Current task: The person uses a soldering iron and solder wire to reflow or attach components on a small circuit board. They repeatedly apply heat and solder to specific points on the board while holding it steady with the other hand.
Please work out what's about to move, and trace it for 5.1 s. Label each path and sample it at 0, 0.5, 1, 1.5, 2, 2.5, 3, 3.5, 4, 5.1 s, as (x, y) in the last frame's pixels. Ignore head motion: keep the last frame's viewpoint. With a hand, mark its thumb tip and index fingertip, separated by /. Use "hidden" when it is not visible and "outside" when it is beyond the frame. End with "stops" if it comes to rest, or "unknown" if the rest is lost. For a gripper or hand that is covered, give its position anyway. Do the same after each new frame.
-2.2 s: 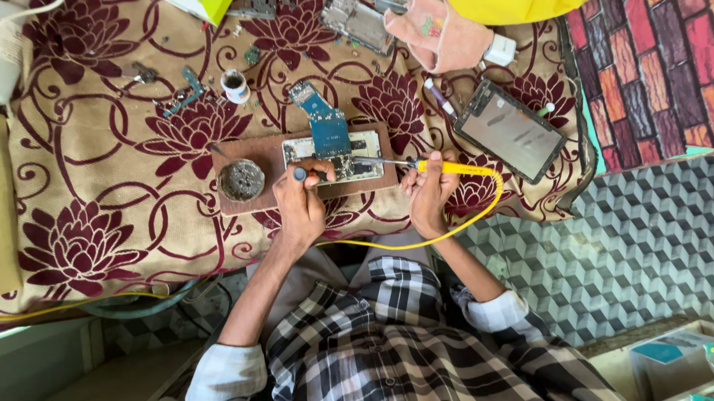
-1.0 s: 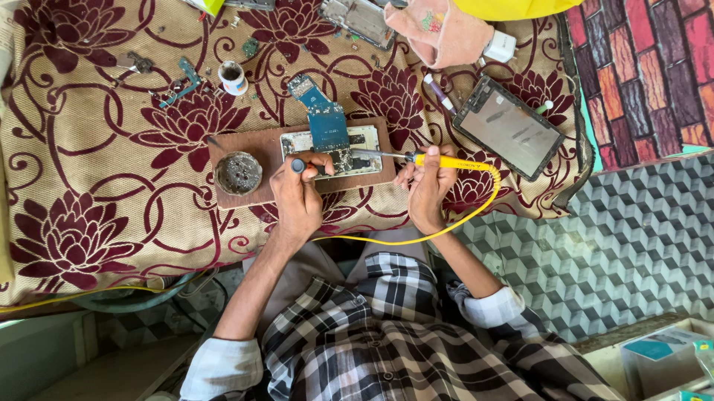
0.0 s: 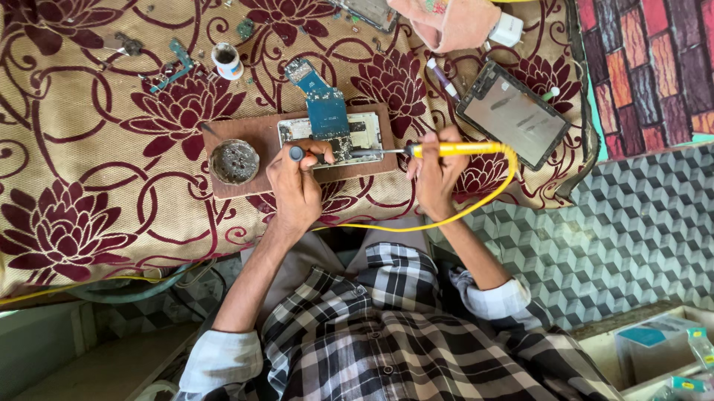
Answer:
yellow soldering iron: (428, 149) (396, 116) (441, 112) (439, 137) (434, 143) stops
right hand: (427, 134)/(426, 149) (372, 111)/(396, 128) (440, 97)/(437, 108) (442, 124)/(439, 126) (439, 128)/(432, 140) (443, 129)/(437, 136) (444, 129)/(436, 139) (439, 129)/(432, 137) (437, 126)/(430, 137) (443, 130)/(437, 139)

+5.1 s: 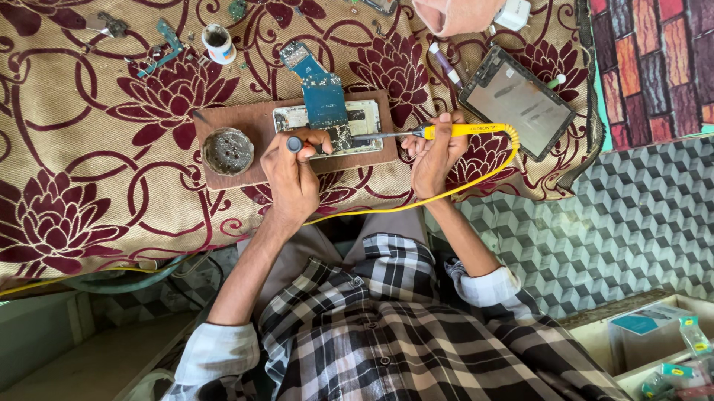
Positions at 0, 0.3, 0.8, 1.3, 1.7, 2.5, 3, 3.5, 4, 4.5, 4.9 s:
yellow soldering iron: (440, 131) (439, 131) (441, 129) (438, 129) (436, 134) (435, 138) (416, 161) (372, 153) (340, 142) (307, 144) (310, 145)
black precision screwdriver: (302, 146) (305, 146) (303, 141) (304, 141) (303, 140) (245, 163) (178, 157) (191, 137) (180, 156) (184, 147) (200, 145)
left hand: (309, 139)/(312, 145) (310, 140)/(313, 144) (304, 137)/(311, 144) (304, 142)/(311, 140) (301, 142)/(312, 139) (245, 171)/(248, 161) (159, 165)/(173, 149) (174, 146)/(187, 129) (157, 167)/(164, 147) (182, 148)/(195, 146) (203, 147)/(208, 142)
right hand: (446, 118)/(440, 127) (445, 118)/(437, 128) (446, 117)/(440, 127) (442, 114)/(436, 127) (441, 118)/(434, 129) (438, 134)/(431, 129) (421, 155)/(404, 167) (367, 158)/(369, 155) (325, 135)/(333, 138) (295, 140)/(306, 142) (293, 140)/(303, 144)

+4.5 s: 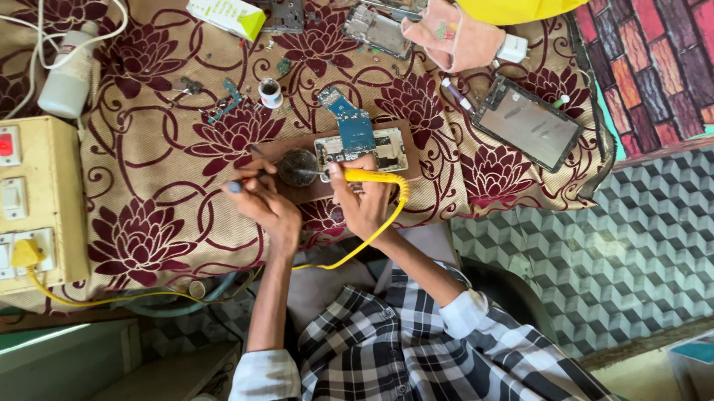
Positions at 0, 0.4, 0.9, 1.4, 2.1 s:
yellow soldering iron: (347, 174) (350, 175) (347, 171) (356, 165) (430, 158)
black precision screwdriver: (250, 179) (262, 178) (276, 174) (282, 174) (258, 184)
left hand: (249, 180)/(258, 179) (263, 180)/(268, 175) (274, 180)/(278, 173) (280, 188)/(282, 175) (257, 186)/(263, 177)
right hand: (337, 171)/(347, 172) (336, 171)/(344, 174) (336, 169)/(344, 170) (343, 163)/(349, 165) (426, 152)/(420, 155)

